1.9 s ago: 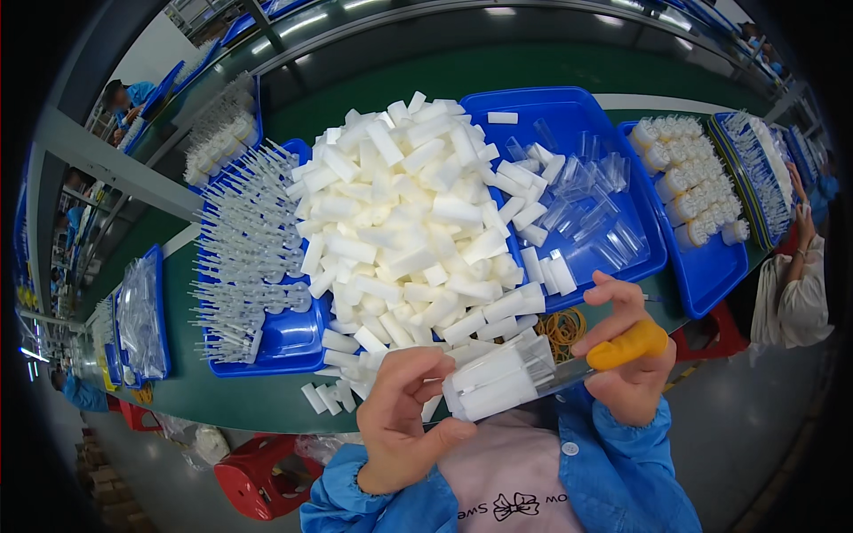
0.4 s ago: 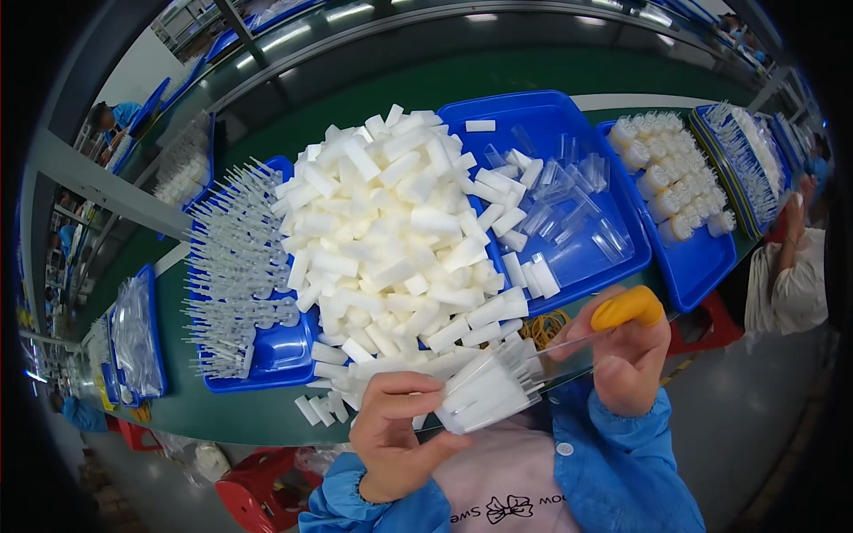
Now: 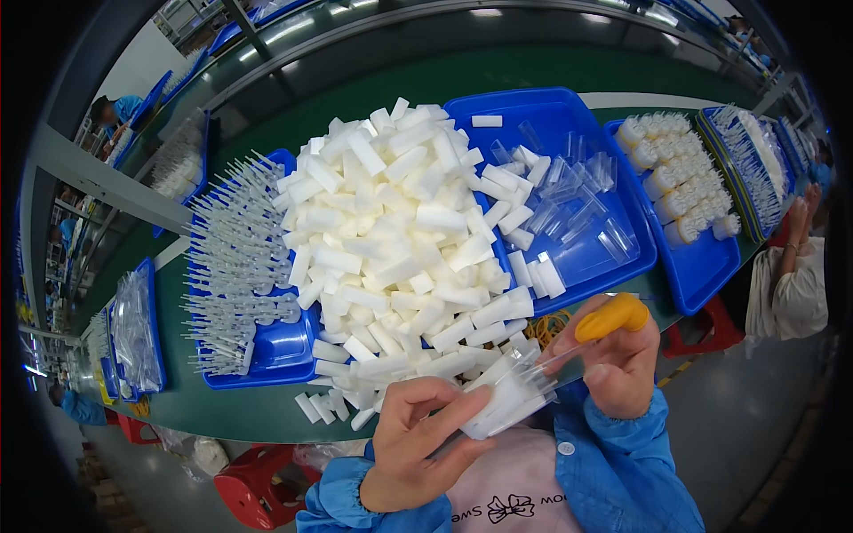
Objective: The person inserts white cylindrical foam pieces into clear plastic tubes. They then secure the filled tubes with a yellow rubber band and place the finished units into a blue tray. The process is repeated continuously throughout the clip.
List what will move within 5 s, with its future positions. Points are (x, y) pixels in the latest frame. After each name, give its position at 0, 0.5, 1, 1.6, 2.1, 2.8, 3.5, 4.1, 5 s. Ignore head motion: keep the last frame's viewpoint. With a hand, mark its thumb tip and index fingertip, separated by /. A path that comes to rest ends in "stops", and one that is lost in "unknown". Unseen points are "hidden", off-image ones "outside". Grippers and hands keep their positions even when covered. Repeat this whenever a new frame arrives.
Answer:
bundle of foam-filled clear tubes: (508, 393) (517, 413) (499, 429) (445, 431) (426, 430) (485, 446) (425, 442) (503, 435) (460, 423)
yellow rubber band: hidden hidden hidden hidden hidden (529, 430) (493, 475) (479, 462) (457, 440)
metal tweezers: (620, 294) (620, 294) (620, 294) (620, 294) (620, 294) (620, 294) (620, 294) (620, 294) (647, 357)
left hand: (492, 445)/(476, 399) (511, 460)/(476, 355) (489, 445)/(518, 402) (443, 454)/(483, 388) (431, 454)/(464, 390) (518, 486)/(530, 429) (440, 476)/(443, 428) (475, 427)/(479, 365) (495, 457)/(476, 372)
right hand: (583, 379)/(579, 327) (564, 412)/(550, 365) (502, 479)/(491, 390) (576, 354)/(585, 326) (568, 318)/(573, 311) (553, 429)/(545, 397) (576, 513)/(560, 504) (495, 452)/(490, 413) (639, 358)/(636, 341)

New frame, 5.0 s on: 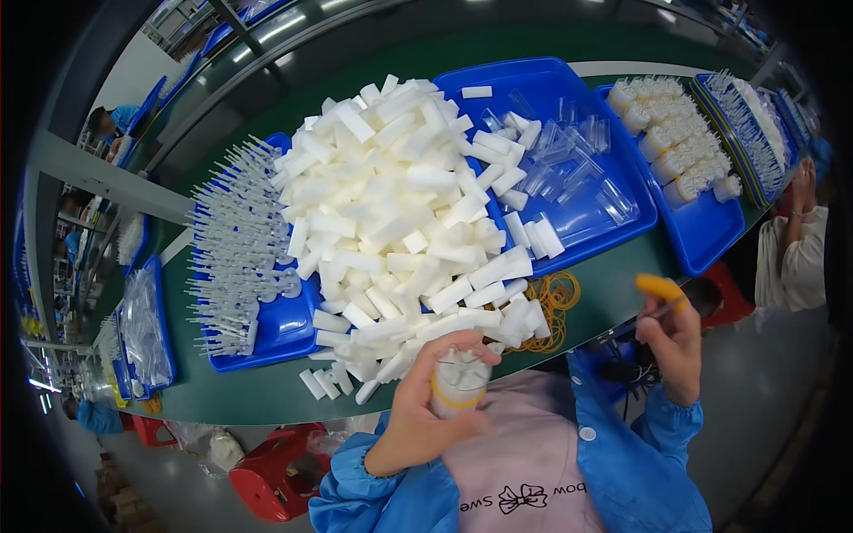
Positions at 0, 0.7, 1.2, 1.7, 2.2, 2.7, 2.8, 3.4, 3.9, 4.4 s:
bundle of foam-filled clear tubes: (460, 382) (500, 385) (499, 387) (494, 387) (487, 399) (492, 382) (497, 380) (520, 379) (527, 376) (529, 371)
yellow rubber band: (457, 401) (494, 392) (488, 399) (481, 399) (487, 404) (494, 378) (498, 378) (521, 378) (527, 376) (529, 368)
metal tweezers: (653, 313) (602, 325) (589, 341) (592, 308) (640, 283) (620, 260) stops
left hand: (497, 418)/(475, 330) (534, 406)/(512, 330) (527, 414)/(516, 344) (517, 419)/(519, 352) (464, 386)/(528, 370) (468, 372)/(517, 342) (474, 374)/(516, 340) (498, 368)/(544, 353) (512, 380)/(539, 344) (503, 374)/(529, 341)
right hand: (645, 317)/(641, 299) (602, 332)/(565, 335) (591, 343)/(566, 347) (582, 321)/(553, 326) (629, 287)/(604, 284) (637, 265)/(644, 248) (625, 280)/(634, 252) (535, 409)/(537, 336) (529, 417)/(532, 334) (526, 413)/(535, 331)

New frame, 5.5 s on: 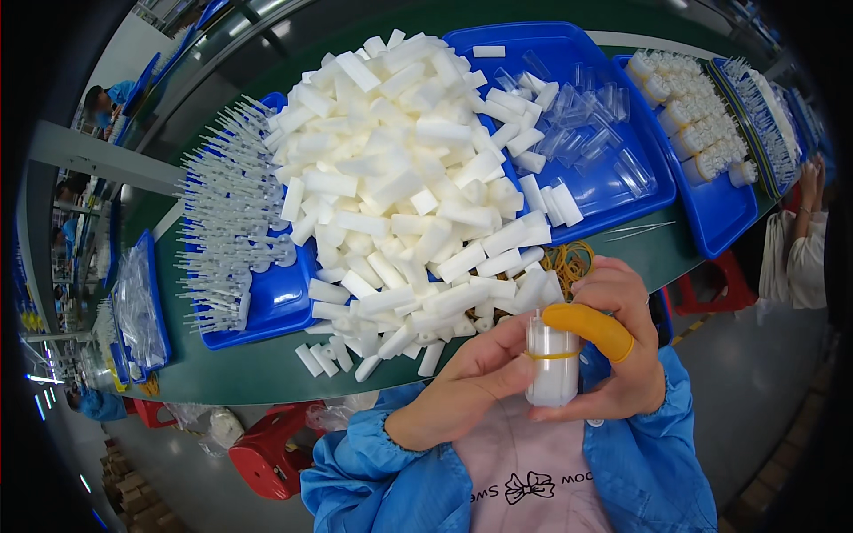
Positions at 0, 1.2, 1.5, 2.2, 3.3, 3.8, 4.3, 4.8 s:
bundle of foam-filled clear tubes: (553, 358) (563, 373) (564, 367) (539, 357) (540, 348) (535, 347) (528, 343) (697, 264)
yellow rubber band: (553, 356) (535, 392) (532, 382) (541, 376) (525, 357) (523, 353) (508, 356) hidden
metal tweezers: (641, 229) (641, 229) (641, 229) (634, 237) (659, 290) (645, 308) (629, 247) (643, 250)
left hand: (536, 364)/(554, 313) (533, 386)/(553, 320) (530, 380)/(552, 325) (536, 365)/(563, 312) (556, 379)/(549, 300) (547, 373)/(541, 300) (543, 377)/(537, 303) (521, 406)/(522, 303)
right hand: (538, 406)/(555, 317) (556, 429)/(528, 346) (554, 415)/(531, 344) (642, 244)/(648, 234) (654, 289)/(629, 288) (621, 312)/(598, 313) (651, 252)/(654, 235) (690, 284)/(719, 238)

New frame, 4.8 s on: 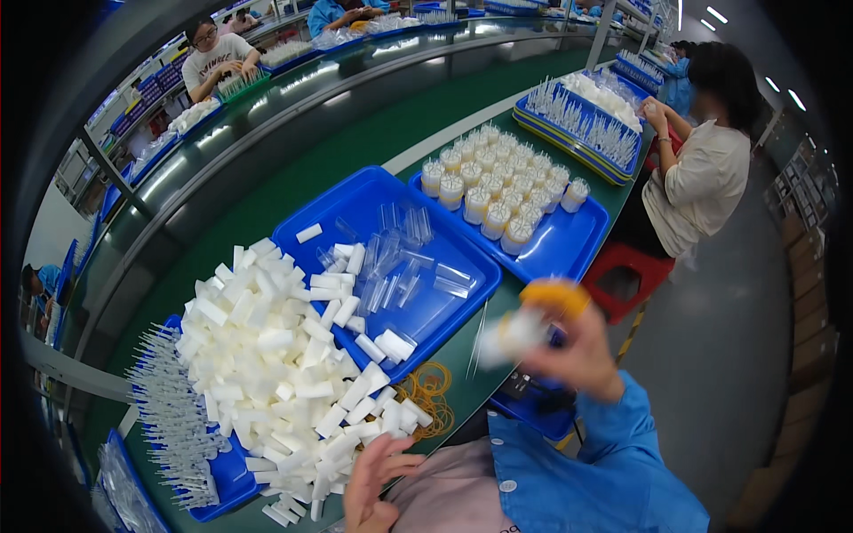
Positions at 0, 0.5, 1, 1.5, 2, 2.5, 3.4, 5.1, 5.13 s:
bundle of foam-filled clear tubes: (513, 337) (560, 203) (555, 210) stops
white plastic pronged holder: hidden hidden hidden (194, 495) (386, 498) (407, 487) (379, 472) (389, 462) (389, 463)
white foam piece in clear tube: (399, 344) (399, 344) (403, 337) (407, 331) (417, 411) (415, 448) (392, 462) hidden hidden
white foam piece in clear tube: (388, 349) (388, 349) (388, 349) (388, 349) (388, 349) (388, 349) (383, 348) (394, 428) (393, 429)
left hand: (390, 505)/(382, 434) (226, 510)/(223, 498) (213, 478)/(202, 474) (203, 500)/(187, 494) (391, 532)/(371, 514) (408, 520)/(398, 502) (388, 499)/(365, 485) (387, 506)/(401, 498) (387, 505)/(400, 497)
right hand: (521, 352)/(527, 301) (558, 210)/(568, 184) (398, 347)/(393, 325) (409, 339)/(393, 316) (422, 394)/(408, 384) (414, 428)/(412, 420) (397, 357)/(388, 331) (394, 405)/(382, 400) (395, 411)/(382, 403)

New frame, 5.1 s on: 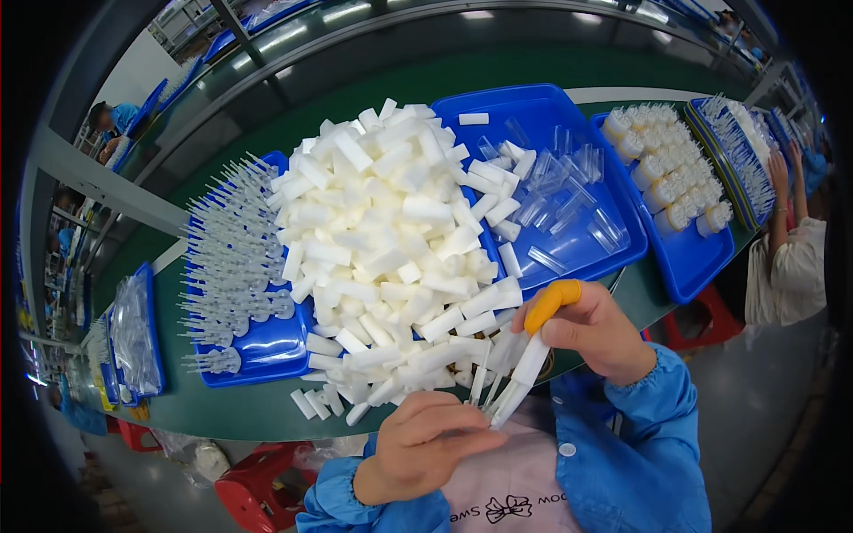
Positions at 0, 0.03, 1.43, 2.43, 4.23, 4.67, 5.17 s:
white plastic pronged holder: (493, 393) (492, 394) (469, 377) (497, 390) (505, 384) (498, 382) (506, 389)
white foam piece in clear tube: (532, 360) (531, 359) (482, 373) hidden hidden hidden hidden
white foam piece in clear tube: (510, 261) (510, 261) (507, 256) (534, 314) (518, 379) (512, 375) hidden
white foam piece in clear tube: (507, 229) (507, 229) (507, 229) (507, 229) (507, 229) (512, 225) (548, 316)
left hand: (460, 440)/(493, 439) (461, 439)/(493, 437) (460, 410)/(452, 391) (469, 428)/(490, 425) (487, 418)/(489, 396) (476, 414)/(476, 397) (479, 422)/(500, 413)
right hand: (543, 334)/(526, 323) (540, 340)/(525, 327) (516, 268)/(522, 250) (548, 296)/(535, 278) (521, 343)/(516, 326) (524, 235)/(523, 214) (563, 292)/(545, 291)

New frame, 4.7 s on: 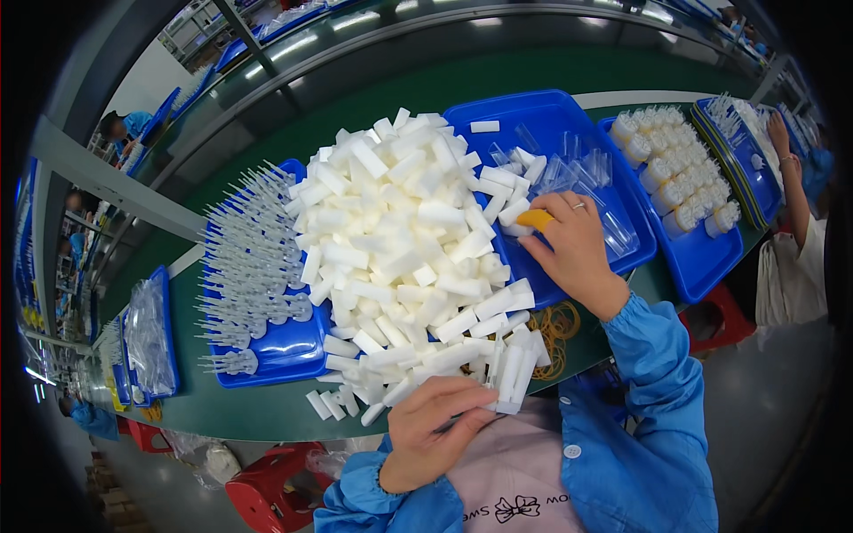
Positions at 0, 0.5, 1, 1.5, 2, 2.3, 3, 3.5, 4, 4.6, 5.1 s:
white plastic pronged holder: (509, 380) (517, 387) (513, 389) (508, 384) (513, 396) (514, 398) (488, 386) (502, 386) (500, 388) (503, 392) (506, 404)
white foam piece in clear tube: (521, 228) (556, 314) (526, 386) (521, 373) (518, 398) (519, 397) hidden hidden hidden hidden hidden
white foam piece in clear tube: hidden hidden hidden hidden hidden hidden (533, 244) (521, 302) (531, 342) (521, 367) (517, 406)
left hand: (488, 412)/(488, 394) (490, 419)/(511, 409) (495, 425)/(507, 407) (493, 412)/(482, 379) (494, 423)/(488, 404) (490, 426)/(482, 407) (480, 416)/(472, 401) (485, 421)/(496, 411) (481, 431)/(499, 423) (481, 442)/(505, 423) (491, 444)/(501, 430)
right hand: (534, 237)/(532, 217) (570, 291)/(554, 291) (533, 375)/(530, 356) (533, 364)/(529, 341) (537, 391)/(534, 370) (538, 381)/(528, 357) (530, 245)/(520, 219) (518, 300)/(501, 285) (541, 342)/(527, 332) (527, 368)/(529, 353) (531, 395)/(526, 377)

